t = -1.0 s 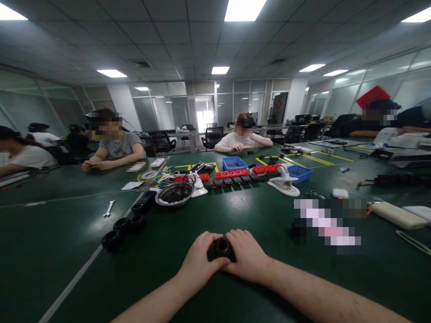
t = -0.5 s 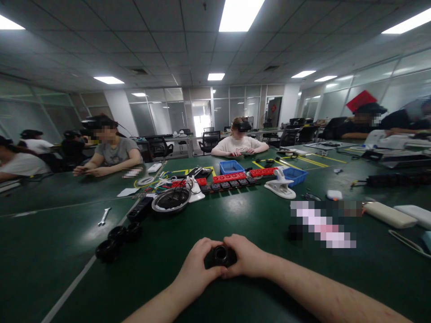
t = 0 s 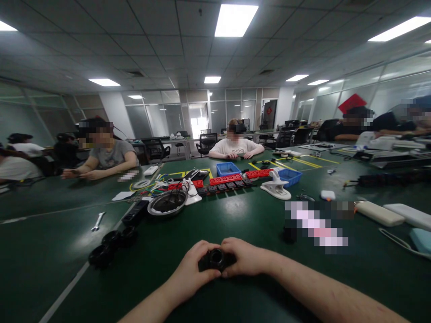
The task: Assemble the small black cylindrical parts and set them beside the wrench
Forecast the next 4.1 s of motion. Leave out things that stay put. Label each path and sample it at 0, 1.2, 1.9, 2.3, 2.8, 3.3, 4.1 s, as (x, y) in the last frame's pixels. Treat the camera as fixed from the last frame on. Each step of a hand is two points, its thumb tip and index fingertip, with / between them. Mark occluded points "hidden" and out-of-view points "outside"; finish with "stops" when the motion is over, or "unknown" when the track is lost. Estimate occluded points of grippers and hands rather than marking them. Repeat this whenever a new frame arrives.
right hand: (225, 281)/(219, 263) (215, 282)/(219, 257) (215, 279)/(220, 260) (221, 279)/(222, 264) (220, 283)/(213, 255) (225, 273)/(218, 261) (222, 283)/(220, 260)

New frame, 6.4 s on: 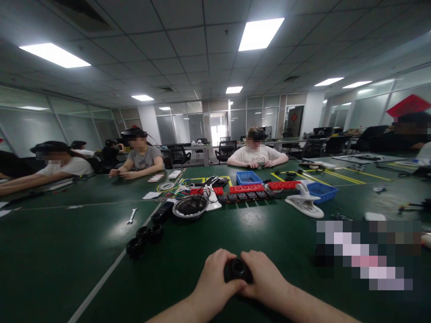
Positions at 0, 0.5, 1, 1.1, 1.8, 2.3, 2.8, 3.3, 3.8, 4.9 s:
left hand: (240, 285)/(237, 264) (242, 289)/(241, 264) (239, 286)/(242, 261) (239, 285)/(242, 261) (240, 285)/(242, 260) (241, 289)/(240, 266) (243, 289)/(239, 265) (243, 286)/(241, 256) (240, 285)/(239, 262) (240, 286)/(243, 260)
right hand: (239, 287)/(242, 271) (245, 293)/(243, 275) (242, 296)/(237, 266) (246, 295)/(238, 272) (245, 295)/(237, 270) (237, 299)/(240, 269) (240, 295)/(242, 272) (248, 294)/(240, 273) (239, 288)/(240, 269) (250, 290)/(244, 276)

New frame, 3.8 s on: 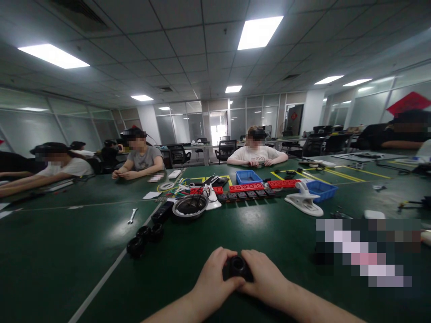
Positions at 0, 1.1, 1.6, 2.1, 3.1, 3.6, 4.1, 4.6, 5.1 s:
right hand: (238, 286)/(239, 267) (250, 288)/(244, 274) (238, 295)/(239, 264) (237, 296)/(243, 271) (249, 294)/(240, 270) (240, 291)/(237, 264) (239, 293)/(241, 268) (249, 294)/(241, 273) (239, 301)/(239, 267)

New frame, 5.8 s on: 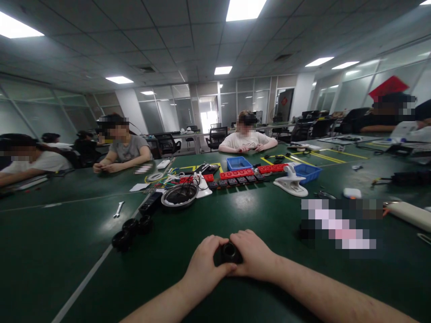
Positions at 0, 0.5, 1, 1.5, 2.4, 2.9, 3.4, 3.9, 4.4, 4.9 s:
right hand: (227, 274)/(232, 252) (237, 274)/(228, 255) (226, 269)/(226, 247) (231, 268)/(226, 252) (224, 270)/(231, 254) (232, 276)/(227, 260) (221, 271)/(225, 251) (225, 266)/(230, 254) (232, 274)/(232, 259) (225, 272)/(226, 255)

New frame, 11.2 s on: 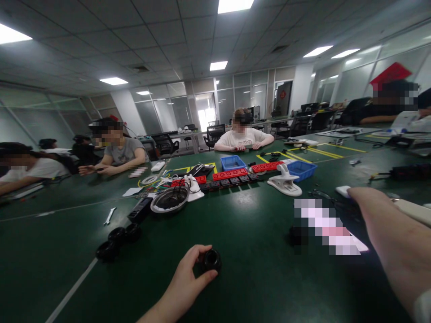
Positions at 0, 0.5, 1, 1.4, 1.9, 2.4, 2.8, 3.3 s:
black cylindrical part assembly: (211, 260) (210, 261) (207, 268) (205, 272) (210, 265) (209, 269) (210, 269) (213, 274)
left hand: (213, 270)/(213, 250) (212, 270)/(212, 249) (212, 273)/(211, 250) (208, 284)/(211, 255) (209, 285)/(213, 254) (208, 285)/(214, 258) (211, 283)/(211, 257) (213, 291)/(214, 263)

